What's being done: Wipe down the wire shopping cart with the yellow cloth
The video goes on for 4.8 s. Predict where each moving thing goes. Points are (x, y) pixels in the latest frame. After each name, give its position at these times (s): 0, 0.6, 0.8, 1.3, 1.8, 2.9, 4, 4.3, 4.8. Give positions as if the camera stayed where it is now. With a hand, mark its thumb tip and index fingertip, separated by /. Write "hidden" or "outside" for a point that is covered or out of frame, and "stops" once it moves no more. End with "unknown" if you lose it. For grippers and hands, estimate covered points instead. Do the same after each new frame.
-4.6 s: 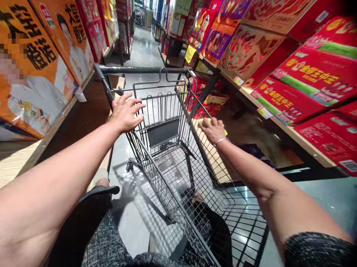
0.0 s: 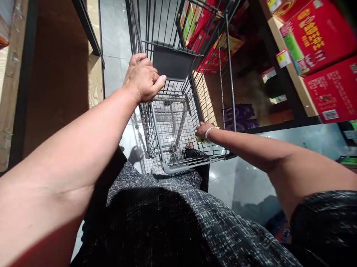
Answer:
wire shopping cart: (177, 96) (177, 96) (175, 98) (174, 100) (175, 103) (192, 113) (182, 94) (202, 100) (222, 106)
yellow cloth: (200, 132) (192, 144) (190, 147) (194, 150) (199, 154) (172, 175) (258, 104) (220, 97) (150, 96)
left hand: (167, 79)/(155, 90) (162, 72)/(154, 88) (163, 72)/(158, 87) (163, 72)/(159, 87) (166, 72)/(158, 89) (170, 89)/(162, 103) (193, 110)/(199, 92) (52, 13)/outside (109, 104)/(89, 17)

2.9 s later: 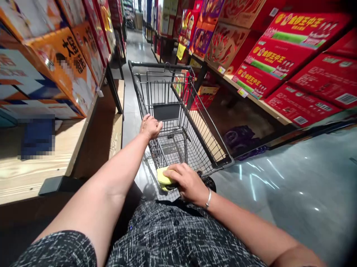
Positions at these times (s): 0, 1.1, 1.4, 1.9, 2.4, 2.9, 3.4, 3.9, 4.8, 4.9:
wire shopping cart: (176, 133) (170, 125) (172, 123) (169, 121) (165, 116) (165, 116) (165, 116) (165, 116) (176, 123) (177, 122)
yellow cloth: (166, 177) (228, 122) (190, 122) (146, 125) (140, 117) (126, 107) (117, 111) (111, 105) (133, 140) (112, 134)
left hand: (162, 122)/(158, 131) (176, 132)/(178, 121) (113, 104)/(108, 95) (128, 130)/(125, 104) (136, 123)/(134, 119) (131, 114)/(129, 112) (123, 99)/(121, 92) (115, 100)/(116, 104) (33, 92)/(101, 110) (36, 93)/(103, 110)
right hand: (176, 181)/(160, 174) (226, 126)/(231, 119) (189, 124)/(193, 109) (145, 130)/(147, 116) (140, 115)/(141, 109) (131, 125)/(125, 103) (136, 120)/(121, 116) (126, 114)/(113, 98) (133, 145)/(124, 144) (120, 140)/(104, 138)

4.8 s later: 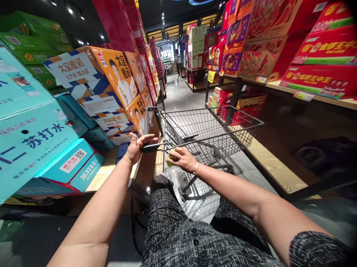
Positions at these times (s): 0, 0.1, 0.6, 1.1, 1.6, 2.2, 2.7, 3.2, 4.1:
yellow cloth: (173, 156) (160, 152) (188, 161) (183, 140) (200, 135) (193, 157) (175, 147) (193, 140) (195, 134)
left hand: (131, 131)/(154, 136) (132, 131)/(155, 136) (151, 138)/(157, 143) (174, 146)/(172, 136) (174, 143)/(170, 146) (167, 137)/(164, 142) (167, 138)/(169, 137) (175, 144)/(176, 140) (181, 147)/(181, 136)
right hand: (173, 161)/(167, 159) (164, 155)/(155, 154) (190, 161)/(185, 161) (189, 147)/(181, 137) (200, 142)/(199, 131) (195, 162)/(190, 161) (178, 154)/(170, 153) (197, 146)/(189, 145) (202, 137)/(194, 132)

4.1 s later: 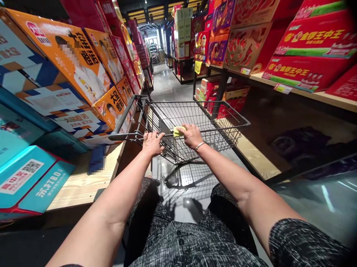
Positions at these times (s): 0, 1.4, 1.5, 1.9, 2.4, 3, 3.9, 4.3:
wire shopping cart: (187, 135) (185, 130) stops
yellow cloth: (178, 132) (182, 137) (179, 144) (186, 153) (196, 144) (216, 130) (242, 132) (222, 136)
left hand: (164, 147)/(164, 135) (164, 137)/(170, 131) (164, 137)/(170, 131) (165, 137)/(169, 131) (166, 136)/(169, 132) (188, 138)/(189, 130) (189, 144)/(192, 138) (185, 141)/(188, 139)
right hand: (186, 135)/(177, 130) (186, 143)/(179, 139) (183, 149)/(176, 148) (189, 157)/(185, 157) (200, 147)/(195, 146) (219, 136)/(213, 130) (251, 138)/(243, 129) (231, 144)/(223, 134)

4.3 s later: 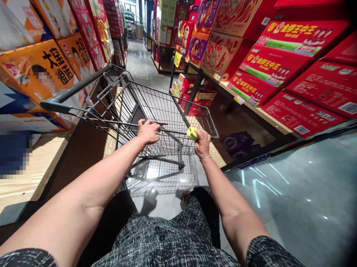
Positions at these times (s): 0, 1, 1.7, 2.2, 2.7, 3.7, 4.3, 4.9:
yellow cloth: (192, 133) (203, 135) (206, 132) (196, 134) (192, 140) (176, 157) (179, 152) (172, 154)
left hand: (157, 136)/(160, 134) (157, 136)/(160, 133) (157, 137)/(162, 132) (163, 134)/(160, 132) (158, 130)/(158, 133) (165, 143)/(169, 137) (163, 135)/(164, 135) (162, 127)/(163, 127)
right hand: (199, 142)/(194, 132) (207, 140)/(204, 132) (210, 141)/(208, 132) (200, 140)/(197, 136) (199, 146)/(195, 140) (182, 159)/(174, 157) (188, 157)/(179, 146) (175, 161)/(169, 154)

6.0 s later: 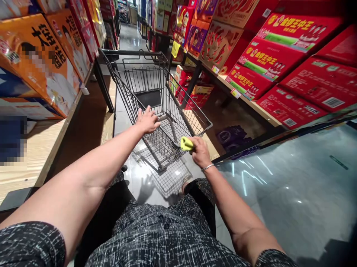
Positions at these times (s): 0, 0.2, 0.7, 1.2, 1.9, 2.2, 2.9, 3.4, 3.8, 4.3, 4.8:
wire shopping cart: (159, 115) (159, 116) (157, 115) (155, 114) (154, 114) (153, 114) (152, 114) (149, 113) (148, 113) (145, 113) (144, 115)
yellow cloth: (187, 144) (192, 135) (157, 158) (161, 151) (179, 136) (177, 134) (154, 162) (161, 141) (156, 158) (159, 134) (155, 142)
left hand: (162, 123)/(159, 122) (174, 140)/(176, 138) (159, 136)/(157, 141) (152, 138)/(154, 140) (139, 136)/(146, 131) (143, 134)/(147, 132) (143, 133)/(142, 140) (136, 131)/(137, 132) (143, 143)/(143, 136) (135, 143)/(144, 133) (123, 140)/(136, 131)
right hand: (195, 149)/(188, 138) (197, 142)/(194, 130) (163, 162)/(155, 160) (165, 152)/(159, 150) (190, 140)/(181, 131) (185, 142)/(178, 130) (156, 165)/(151, 164) (166, 145)/(158, 141) (159, 160)/(154, 159) (164, 140)/(158, 131) (160, 144)/(154, 141)

